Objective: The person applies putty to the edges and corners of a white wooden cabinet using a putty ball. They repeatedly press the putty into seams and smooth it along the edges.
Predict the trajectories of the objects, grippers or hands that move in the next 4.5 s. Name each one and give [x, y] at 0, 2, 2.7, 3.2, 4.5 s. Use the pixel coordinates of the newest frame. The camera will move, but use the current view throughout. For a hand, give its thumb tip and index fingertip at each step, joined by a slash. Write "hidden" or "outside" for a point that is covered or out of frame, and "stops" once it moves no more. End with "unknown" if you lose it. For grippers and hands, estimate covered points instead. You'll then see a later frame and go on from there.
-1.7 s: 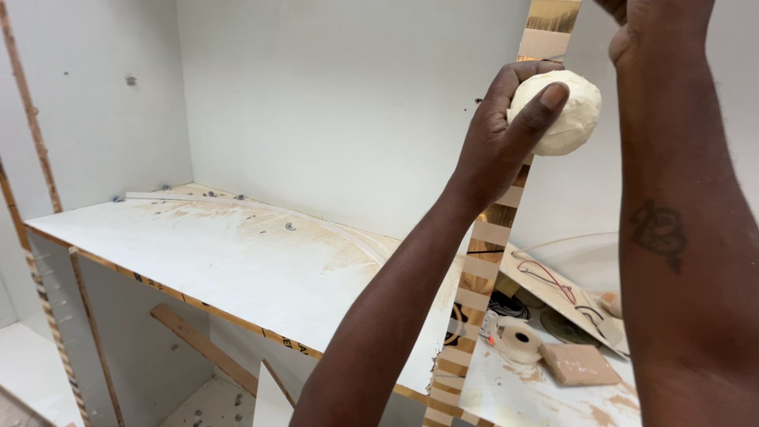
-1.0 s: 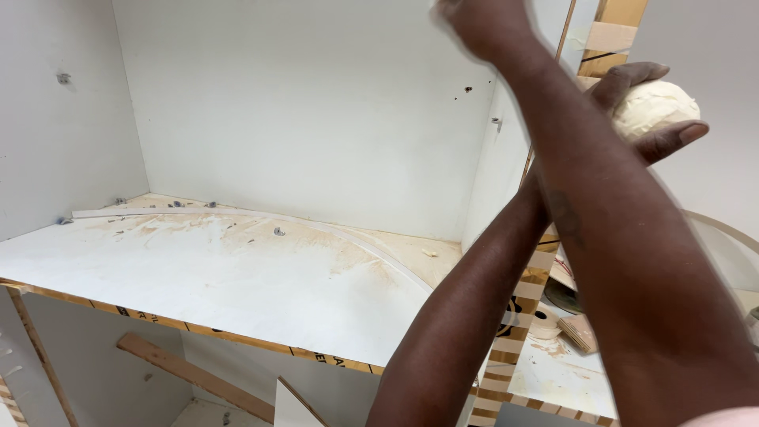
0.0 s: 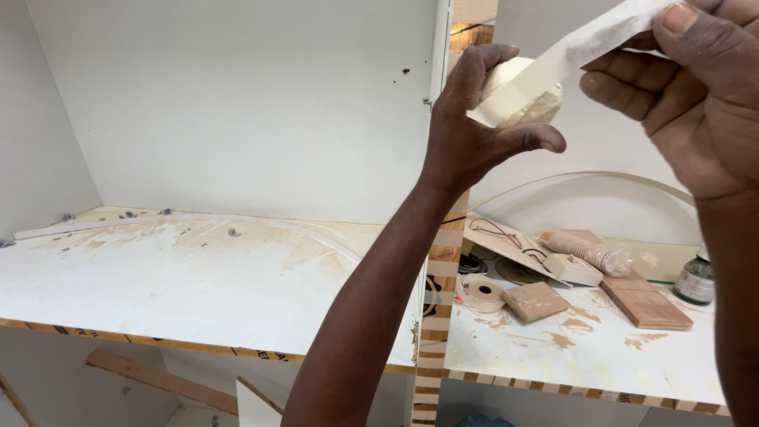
cream ball of masking tape: [522, 94] [504, 127] [481, 145] [478, 180] [475, 136]
strip of masking tape: [567, 57] hidden [542, 152] hidden hidden
left hand: [562, 155]/[509, 63] [481, 93]/[494, 71] [424, 112]/[458, 91] [417, 149]/[440, 136] [462, 62]/[480, 76]
right hand: [684, 28]/[634, 18] [538, 161]/[523, 132] [551, 162]/[512, 113] [496, 217]/[523, 165] [512, 28]/[495, 20]

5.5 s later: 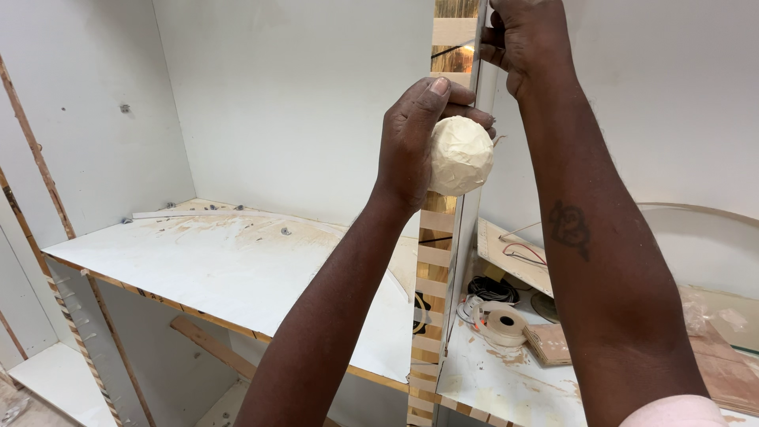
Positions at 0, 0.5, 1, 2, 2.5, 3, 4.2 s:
cream ball of masking tape: [459, 155] [458, 156] [459, 157] [464, 159] [469, 172] [489, 179] [363, 341]
left hand: [438, 85]/[466, 98] [437, 86]/[464, 98] [437, 87]/[466, 97] [442, 87]/[473, 100] [454, 107]/[471, 116] [470, 113]/[495, 125] [322, 327]/[360, 312]
right hand: outside/[494, 6] [488, 4]/[493, 6] outside/[513, 3] outside unknown

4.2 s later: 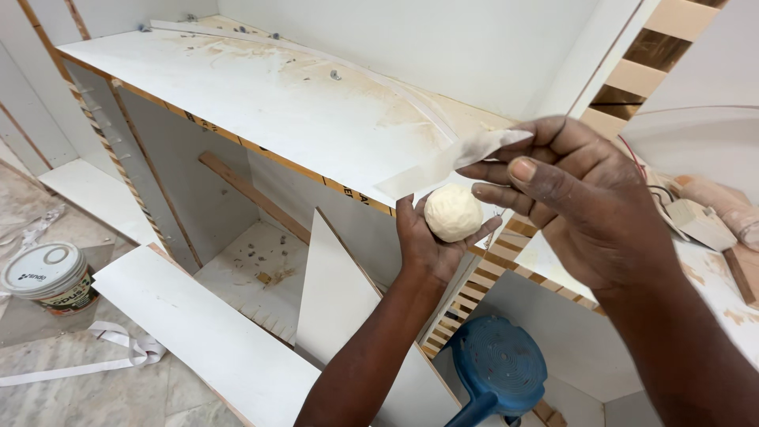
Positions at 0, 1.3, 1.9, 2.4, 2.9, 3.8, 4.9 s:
cream ball of masking tape: [453, 213] [438, 200] [449, 197] [429, 193] [462, 209] [482, 251] [648, 100]
strip of masking tape: [451, 160] [484, 189] [477, 205] hidden hidden hidden hidden
left hand: [412, 193]/[452, 185] [409, 181]/[419, 167] [415, 173]/[425, 155] [396, 167]/[419, 156] [436, 192]/[440, 176] [462, 240]/[490, 215] [668, 35]/[677, 50]
right hand: [525, 160]/[513, 136] [548, 193]/[543, 186] [498, 209]/[495, 211] [467, 204]/[461, 202] [498, 236]/[484, 193] [537, 234]/[480, 221] outside

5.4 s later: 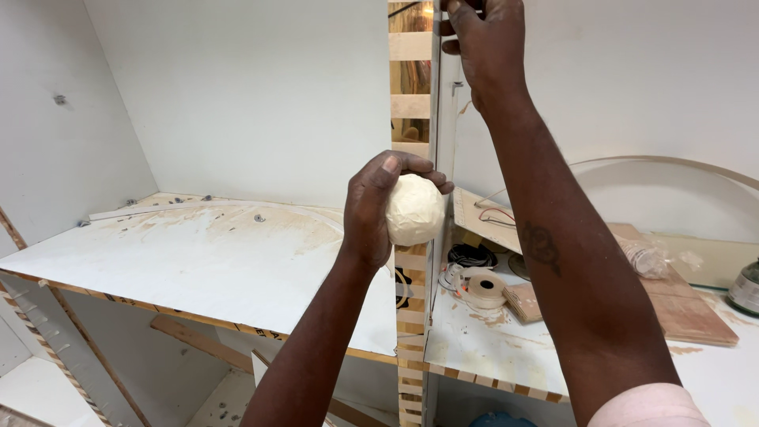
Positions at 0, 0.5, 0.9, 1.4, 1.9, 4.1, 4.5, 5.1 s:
cream ball of masking tape: [413, 210] [417, 211] [415, 213] [419, 217] [421, 218] [417, 225] [413, 246] [408, 274]
strip of masking tape: hidden hidden hidden outside hidden hidden hidden [115, 251]
left hand: [392, 162]/[426, 168] [396, 164]/[429, 172] [396, 164]/[428, 171] [401, 168]/[432, 176] [403, 169]/[434, 176] [408, 182]/[428, 193] [431, 195]/[443, 188] [374, 209]/[413, 209]
right hand: outside/[442, 5] outside/[449, 8] outside/[456, 24] outside outside/[459, 10] unknown

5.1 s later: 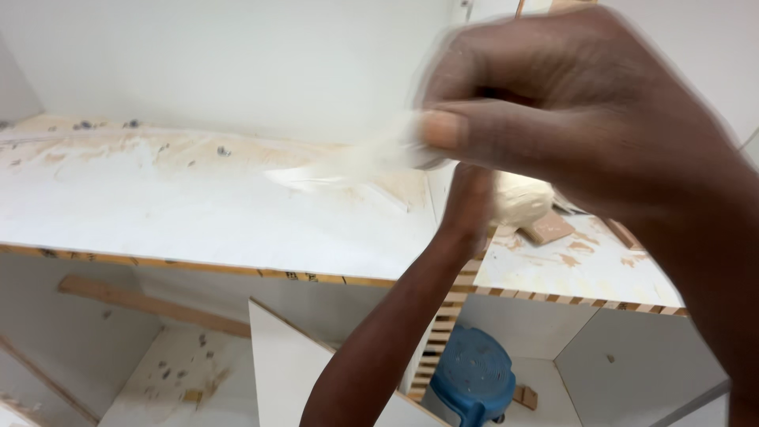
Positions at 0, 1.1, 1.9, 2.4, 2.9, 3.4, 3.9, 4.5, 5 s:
cream ball of masking tape: [521, 198] [519, 333] [511, 328] [532, 323] [528, 338] [519, 344] [517, 353] [539, 359] [517, 365]
strip of masking tape: [350, 164] [554, 292] [551, 316] [552, 325] hidden hidden hidden hidden hidden
left hand: [496, 133]/[515, 135] [513, 333]/[497, 301] [500, 308]/[490, 301] [519, 311]/[512, 296] [530, 322]/[527, 296] [506, 318]/[524, 311] [495, 316]/[522, 321] [516, 337]/[525, 318] [480, 334]/[500, 338]
right hand: [433, 139]/[445, 154] [604, 282]/[585, 279] [605, 307]/[593, 309] [582, 322]/[569, 325] [546, 337]/[524, 328] [541, 348]/[527, 343] [557, 364]/[512, 318] [543, 380]/[534, 339] [539, 369]/[521, 343]

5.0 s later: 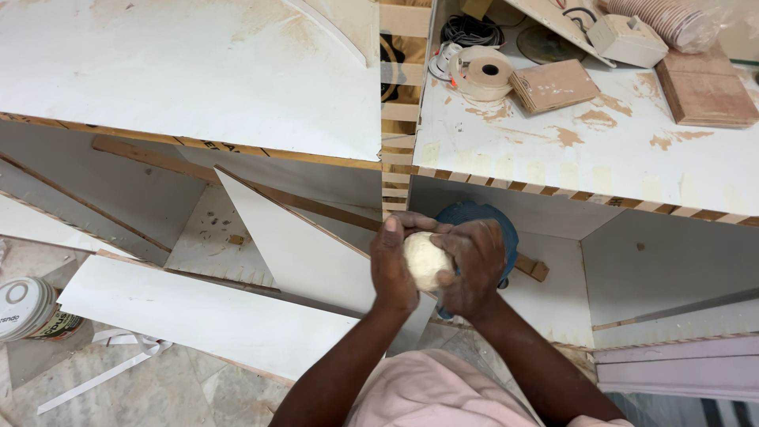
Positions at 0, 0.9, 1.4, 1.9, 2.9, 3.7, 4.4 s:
cream ball of masking tape: [427, 261] [422, 271] [419, 253] [410, 249] [384, 228] [395, 241] [420, 234]
strip of masking tape: hidden [443, 156] [438, 159] [433, 159] [434, 199] [434, 214] [433, 228]
left hand: [388, 226]/[427, 230] [397, 230]/[429, 243] [387, 229]/[412, 230] [395, 235]/[401, 223] [366, 214]/[382, 200] [380, 233]/[390, 209] [422, 254]/[415, 209]
right hand: [439, 268]/[437, 238] [466, 144]/[458, 138] [448, 157]/[456, 153] [435, 158]/[443, 145] [434, 226]/[439, 229] [466, 210]/[470, 197] [471, 254]/[468, 234]

